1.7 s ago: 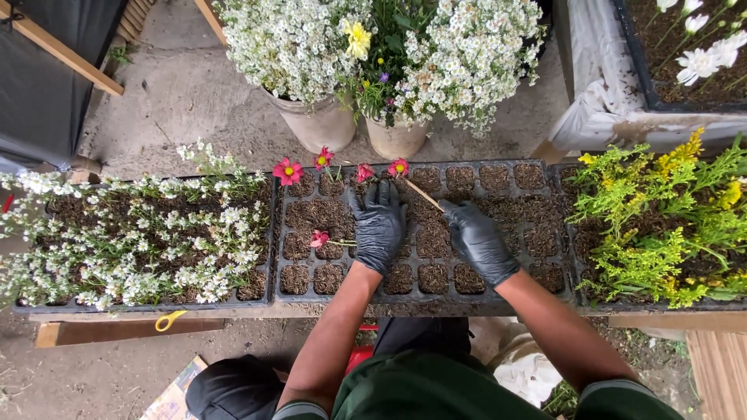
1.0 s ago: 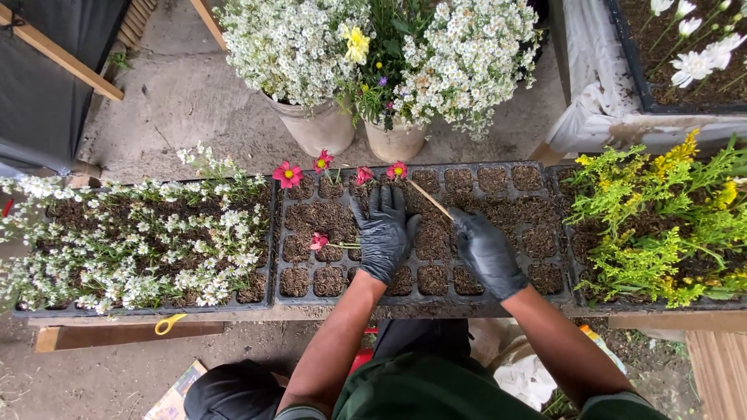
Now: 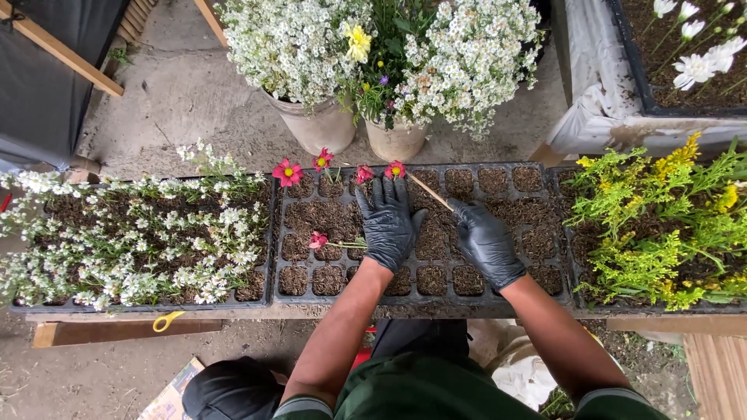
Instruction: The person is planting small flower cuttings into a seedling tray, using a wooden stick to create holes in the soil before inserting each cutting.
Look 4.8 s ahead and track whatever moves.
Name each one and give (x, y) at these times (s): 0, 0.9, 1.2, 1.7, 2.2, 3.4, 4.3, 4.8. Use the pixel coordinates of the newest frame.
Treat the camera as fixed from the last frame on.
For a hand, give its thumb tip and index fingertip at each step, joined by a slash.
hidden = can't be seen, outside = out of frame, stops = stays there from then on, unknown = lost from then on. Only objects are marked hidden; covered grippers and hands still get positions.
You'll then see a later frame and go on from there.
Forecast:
wooden stick: (437, 196) (435, 207) (439, 210) (438, 199) (425, 197) (461, 206) (512, 174) (461, 169)
left hand: (429, 211)/(399, 180) (431, 220)/(401, 190) (434, 247)/(408, 217) (425, 219)/(399, 191) (426, 210)/(397, 182) (438, 247)/(421, 216) (476, 229)/(459, 188) (473, 241)/(450, 201)
right hand: (466, 224)/(448, 201) (468, 236)/(451, 214) (471, 239)/(456, 219) (469, 228)/(452, 205) (454, 219)/(435, 199) (488, 223)/(480, 209) (517, 169)/(515, 166) (459, 158)/(459, 160)

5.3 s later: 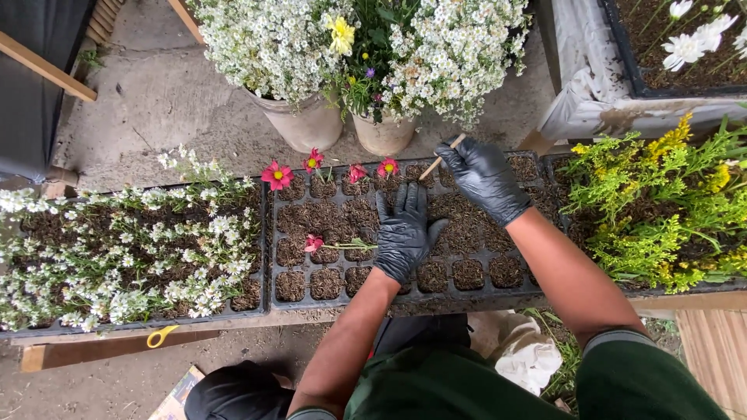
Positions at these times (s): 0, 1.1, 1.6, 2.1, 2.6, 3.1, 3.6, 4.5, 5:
wooden stick: (441, 157) (428, 165) (431, 162) (470, 154) (482, 151) (474, 151) (466, 171) (511, 227) (507, 224)
left hand: (450, 222)/(423, 190) (449, 223)/(423, 191) (448, 223)/(422, 190) (449, 223)/(423, 191) (448, 223)/(422, 192) (449, 222)/(423, 189) (447, 222)/(422, 190) (422, 309)/(414, 274) (339, 385)/(340, 365)
right hand: (442, 148)/(445, 155) (418, 165)/(420, 176) (424, 163)/(432, 170) (468, 140)/(469, 150) (479, 140)/(485, 144) (469, 138)/(472, 154) (455, 167)/(458, 178) (477, 259)/(501, 226) (441, 314)/(427, 302)

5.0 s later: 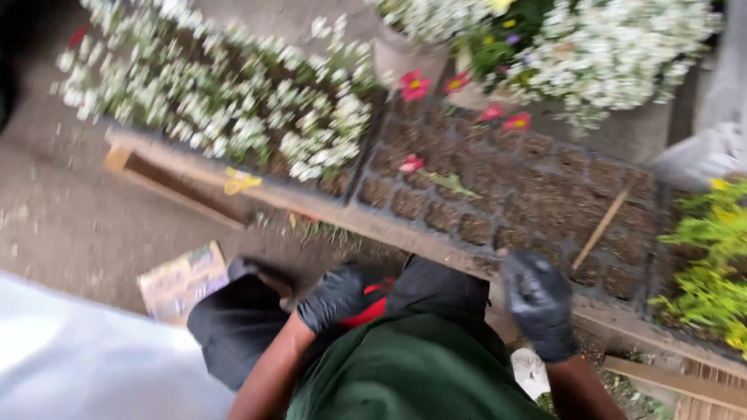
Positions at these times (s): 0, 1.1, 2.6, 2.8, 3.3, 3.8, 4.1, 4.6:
pink flower cutting with yellow center: hidden hidden hidden hidden (308, 239) (324, 259) (346, 279) (458, 198)
small pink flower cutting: hidden hidden hidden hidden hidden (315, 242) (339, 257) (477, 169)
left hand: (386, 294)/(392, 278) (251, 240)/(246, 248) (249, 247)/(241, 238) (252, 245)/(237, 241) (289, 241)/(278, 238) (286, 235)/(279, 238) (329, 252)/(318, 252) (354, 272)/(341, 262)
right hand: (515, 271)/(508, 255) (326, 247)/(330, 249) (305, 230)/(314, 231) (309, 230)/(319, 231) (308, 229)/(314, 234) (335, 273)/(342, 283) (353, 293)/(352, 287) (463, 230)/(468, 219)

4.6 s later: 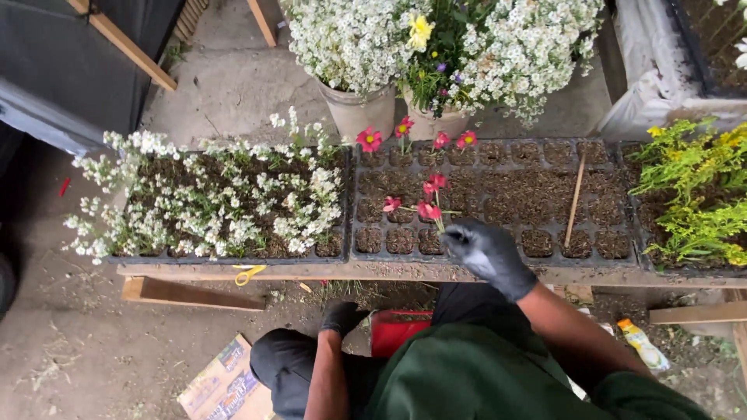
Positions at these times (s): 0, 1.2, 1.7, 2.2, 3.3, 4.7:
wooden stick: (574, 201) (574, 201) (574, 201) (574, 201) (578, 178) (530, 181)
pink flower cutting with yellow center: (432, 215) (544, 124) (501, 147) (496, 144) (505, 147) (505, 147)
small pink flower cutting: (435, 187) (425, 202) stops
left hand: (373, 311)/(358, 307) (465, 245)/(462, 239) (471, 221)/(465, 214) (472, 225)/(469, 217) (484, 199)/(477, 187) (505, 189)/(493, 165)
right hand: (446, 240)/(445, 230) (510, 152)/(517, 150) (495, 156)/(502, 161) (498, 157)/(495, 153) (589, 193)/(593, 197) (554, 193)/(549, 180)

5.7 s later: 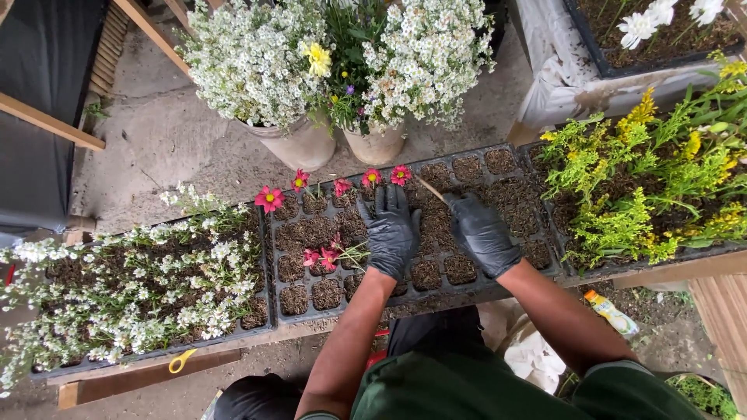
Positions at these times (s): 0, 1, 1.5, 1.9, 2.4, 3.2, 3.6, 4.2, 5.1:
wooden stick: (435, 192) (438, 192) (430, 191) (425, 193) (427, 190) (424, 189) (426, 187) (468, 183) (467, 161)
left hand: (423, 212)/(400, 188) (427, 208)/(414, 183) (425, 207)/(412, 184) (427, 211)/(405, 189) (426, 211)/(407, 184) (428, 204)/(408, 181) (428, 208)/(411, 182) (432, 233)/(421, 210) (427, 260)/(420, 241)
right hand: (457, 216)/(445, 199) (461, 216)/(451, 200) (449, 212)/(440, 194) (448, 219)/(438, 197) (448, 217)/(441, 196) (449, 217)/(436, 198) (452, 215)/(437, 193) (484, 208)/(478, 193) (454, 159)/(456, 155)

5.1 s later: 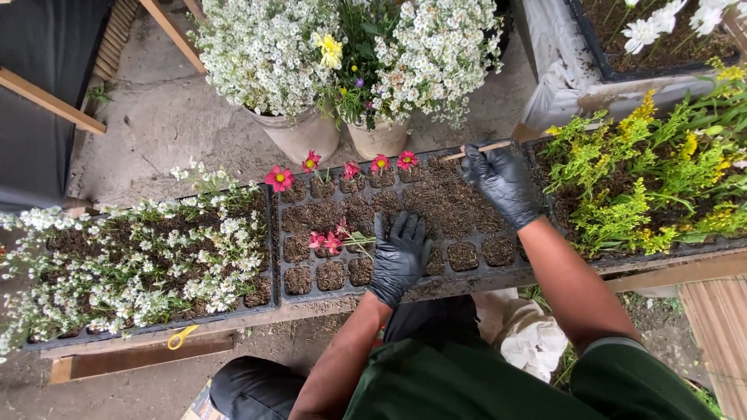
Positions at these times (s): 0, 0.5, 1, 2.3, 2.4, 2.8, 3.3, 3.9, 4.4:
wooden stick: (475, 152) (447, 151) (458, 163) (397, 233) (397, 234) (383, 249) (394, 228) (494, 215) (532, 199)
small pink flower cutting: (345, 231) (345, 231) (345, 231) (345, 231) (345, 231) (338, 238) (362, 213) (417, 175) (435, 164)
pink flower cutting with thin stem: (336, 243) (336, 243) (336, 243) (336, 243) (332, 240) (332, 254) (337, 260) (343, 268) (343, 268)
left hand: (431, 248)/(424, 230) (434, 249)/(426, 230) (438, 252)/(432, 236) (400, 293)/(393, 277) (397, 293)/(390, 279) (397, 295)/(392, 285) (373, 252)/(370, 251) (439, 181)/(429, 181) (437, 168)/(433, 164)
right hand: (463, 147)/(465, 144) (436, 156)/(442, 168) (449, 164)/(454, 162) (374, 242)/(370, 230) (373, 244)/(372, 227) (364, 253)/(365, 250) (383, 232)/(384, 229) (476, 198)/(472, 194) (524, 197)/(521, 190)

